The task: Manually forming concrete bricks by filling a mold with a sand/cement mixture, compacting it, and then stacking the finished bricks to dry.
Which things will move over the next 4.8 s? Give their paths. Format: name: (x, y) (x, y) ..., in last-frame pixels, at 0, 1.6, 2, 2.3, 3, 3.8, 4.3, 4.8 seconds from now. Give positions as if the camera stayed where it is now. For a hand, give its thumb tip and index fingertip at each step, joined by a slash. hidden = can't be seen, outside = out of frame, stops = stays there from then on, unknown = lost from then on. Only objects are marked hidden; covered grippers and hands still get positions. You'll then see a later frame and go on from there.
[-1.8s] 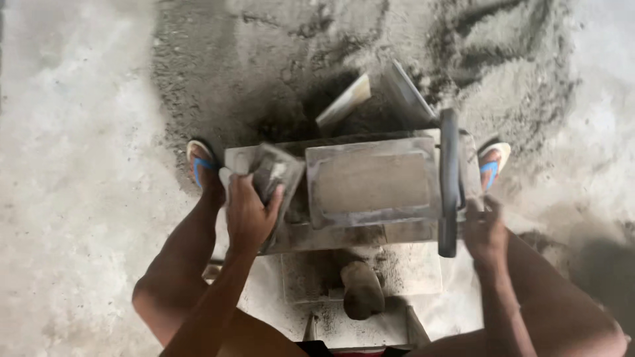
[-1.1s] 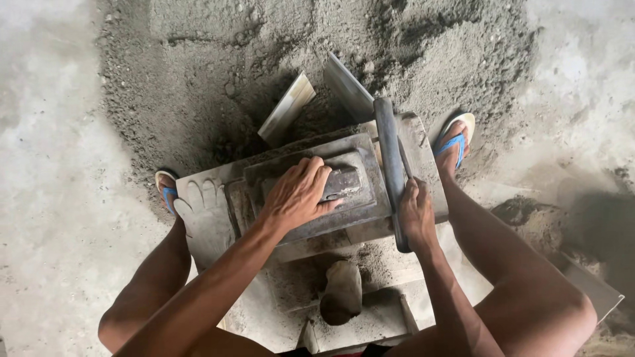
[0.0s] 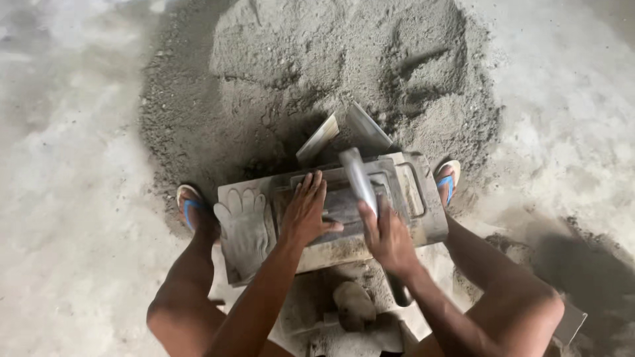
metal brick mold with handles: (337, 198) (337, 198) (354, 211) (354, 209) (336, 201) (357, 308) (353, 288) (353, 288)
dark metal press plate: (337, 201) (352, 201) (354, 209) (356, 209) (336, 197) outside (368, 324) (368, 324)
gray metal pipe: (375, 224) (385, 242) (443, 208) (427, 194) (421, 189) stops
fresh concrete brick: hidden hidden hidden hidden hidden (373, 341) (363, 308) (363, 308)
white work glove: (245, 228) (245, 228) (245, 228) (245, 228) (245, 228) (245, 228) (245, 228) (232, 205)
left hand: (342, 230)/(323, 187) (346, 227)/(324, 182) (285, 190)/(278, 190) (285, 190)/(280, 198) (280, 166)/(266, 171) (298, 299)/(301, 311) (269, 270)/(269, 267) (247, 201)/(231, 184)
right hand: (357, 209)/(363, 214) (376, 210)/(365, 229) (432, 196)/(442, 198) (426, 170)/(422, 167) (409, 179)/(401, 183) (428, 288)/(423, 300) (382, 246)/(373, 243) (281, 178)/(268, 160)

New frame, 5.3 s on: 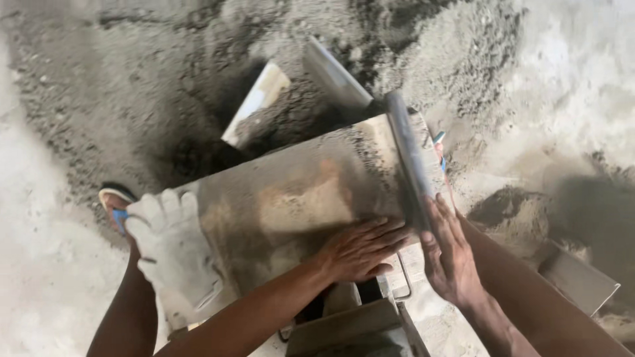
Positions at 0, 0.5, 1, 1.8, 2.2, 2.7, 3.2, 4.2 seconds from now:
dark metal press plate: (347, 349) (347, 349) outside (172, 247) (172, 262) (172, 262) (172, 262) hidden
fresh concrete brick: (345, 325) (345, 325) (345, 325) (345, 325) (345, 325) (354, 340) (290, 311) hidden
left hand: (397, 260)/(413, 233) (357, 272)/(358, 249) outside/(354, 356) (187, 259)/(152, 262) (231, 333)/(256, 306) outside/(290, 332) (138, 350)/(211, 308) unknown
right hand: (427, 236)/(426, 198) (395, 296)/(385, 273) outside (211, 263)/(192, 241) (412, 272)/(397, 248) (405, 278)/(389, 277) (350, 237)/(332, 226) unknown

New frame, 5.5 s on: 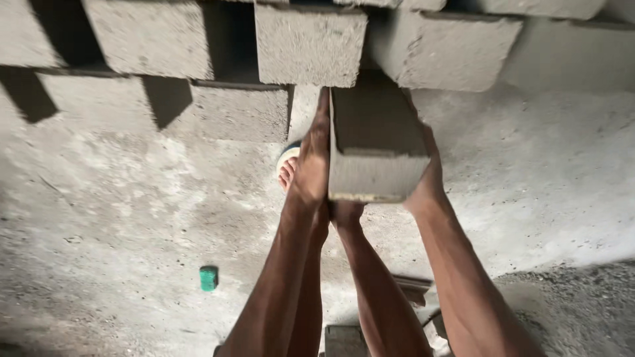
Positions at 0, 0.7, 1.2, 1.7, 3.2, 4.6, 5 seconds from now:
fresh concrete brick: (375, 139) (370, 132) (363, 121) (363, 121) hidden hidden hidden
dark rectangular base plate: (367, 197) (361, 166) (359, 192) hidden outside outside outside
left hand: (322, 127)/(326, 97) (312, 169)/(301, 152) (319, 184)/(318, 149) unknown
right hand: (413, 137)/(405, 126) (399, 119)/(394, 118) (386, 179)/(380, 174) unknown

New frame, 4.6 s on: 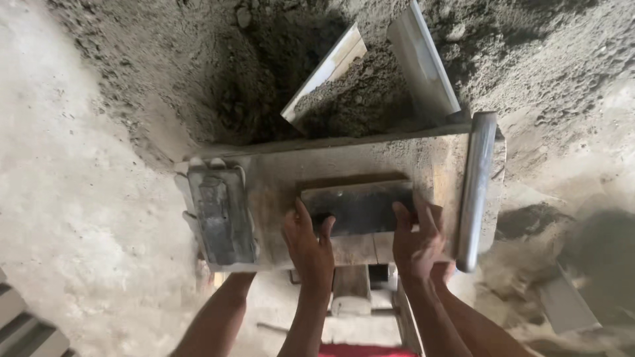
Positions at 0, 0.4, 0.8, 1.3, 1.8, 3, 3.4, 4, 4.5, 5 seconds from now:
metal brick mold with handles: (362, 278) (362, 278) (362, 278) (353, 269) (367, 337) (365, 226) stops
dark rectangular base plate: (357, 207) (359, 222) (359, 240) (359, 240) (359, 240) hidden hidden hidden hidden hidden
cream scraper board: (323, 75) (323, 75) (323, 75) (323, 75) (323, 75) (246, 99) (297, 78) (276, 68) (312, 135) (354, 193)
gray scraper board: (424, 61) (424, 61) (424, 61) (424, 61) (424, 61) (415, 73) (403, 62) (444, 59) (497, 156) (422, 278)
left hand: (333, 219)/(299, 203) (337, 246)/(299, 223) (339, 281)/(331, 275) (285, 267)/(281, 262) (257, 313)/(266, 330) (237, 92)/(233, 105) (291, 105)/(300, 90) (274, 123)/(274, 118) (303, 202)/(293, 177) (324, 227)/(323, 214)
right hand: (396, 206)/(415, 195) (418, 220)/(429, 209) (427, 322)/(424, 312) (419, 257)/(419, 255) (488, 328)/(475, 328) (437, 70)/(442, 73) (405, 78)/(395, 99) (433, 89)/(424, 101) (474, 191)/(463, 194) (465, 289)/(440, 274)

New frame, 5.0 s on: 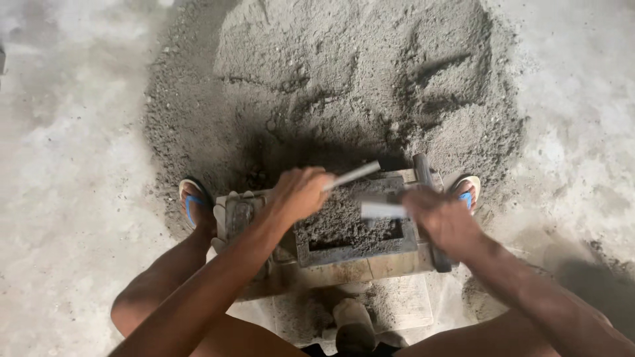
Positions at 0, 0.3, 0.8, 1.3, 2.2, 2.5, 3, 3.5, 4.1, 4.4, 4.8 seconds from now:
cream scraper board: (342, 179) (304, 129) (289, 122) (269, 146) (305, 190) (295, 189) (304, 181) (356, 203) (321, 197) (329, 186) (267, 194)
gray scraper board: (389, 207) (377, 158) (327, 156) (326, 154) (379, 173) (377, 166) (349, 170) (361, 228) (382, 195) (382, 276) (467, 199)
left hand: (325, 193)/(324, 187) (302, 154)/(295, 142) (291, 136)/(282, 131) (267, 162)/(259, 160) (318, 222)/(301, 202) (307, 223)/(293, 205) (298, 205)/(295, 187) (336, 209)/(340, 201) (340, 232)/(317, 213) (312, 209)/(318, 189) (267, 231)/(264, 210)
right hand: (415, 208)/(400, 206) (397, 180)/(389, 174) (345, 159)/(336, 149) (343, 152)/(333, 146) (406, 209)/(408, 215) (402, 199)/(399, 185) (371, 169)/(375, 166) (390, 219)/(386, 218) (393, 227)/(393, 224) (402, 246)/(390, 240) (465, 223)/(471, 228)

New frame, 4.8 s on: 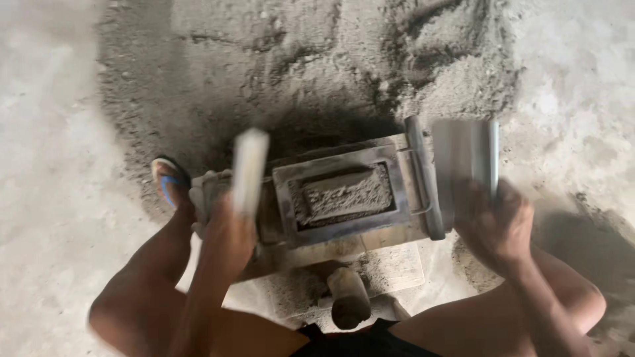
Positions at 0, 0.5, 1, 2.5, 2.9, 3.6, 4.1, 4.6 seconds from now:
gray metal pipe: (425, 178) (425, 178) (425, 178) (425, 178) (425, 178) (455, 165) (507, 229) (404, 256)
cream scraper board: (248, 178) (278, 86) (308, 109) stops
gray scraper board: (466, 169) (373, 64) (372, 92) stops
wooden tamper block: hidden hidden hidden (124, 319) (316, 193) (361, 186) (352, 190) (340, 188)
left hand: (252, 218)/(246, 195) (268, 105)/(263, 95) (255, 165)/(258, 176) (115, 329)/(94, 321) (335, 201)/(310, 172) (384, 204)/(373, 168) (346, 216)/(322, 155) (320, 223)/(310, 170)
right hand: (465, 196)/(471, 201) (383, 74)/(389, 75) (419, 144)/(414, 130) (151, 240)/(155, 233) (435, 154)/(436, 152) (452, 156)/(452, 161) (457, 203)/(464, 178) (378, 199)/(374, 219)

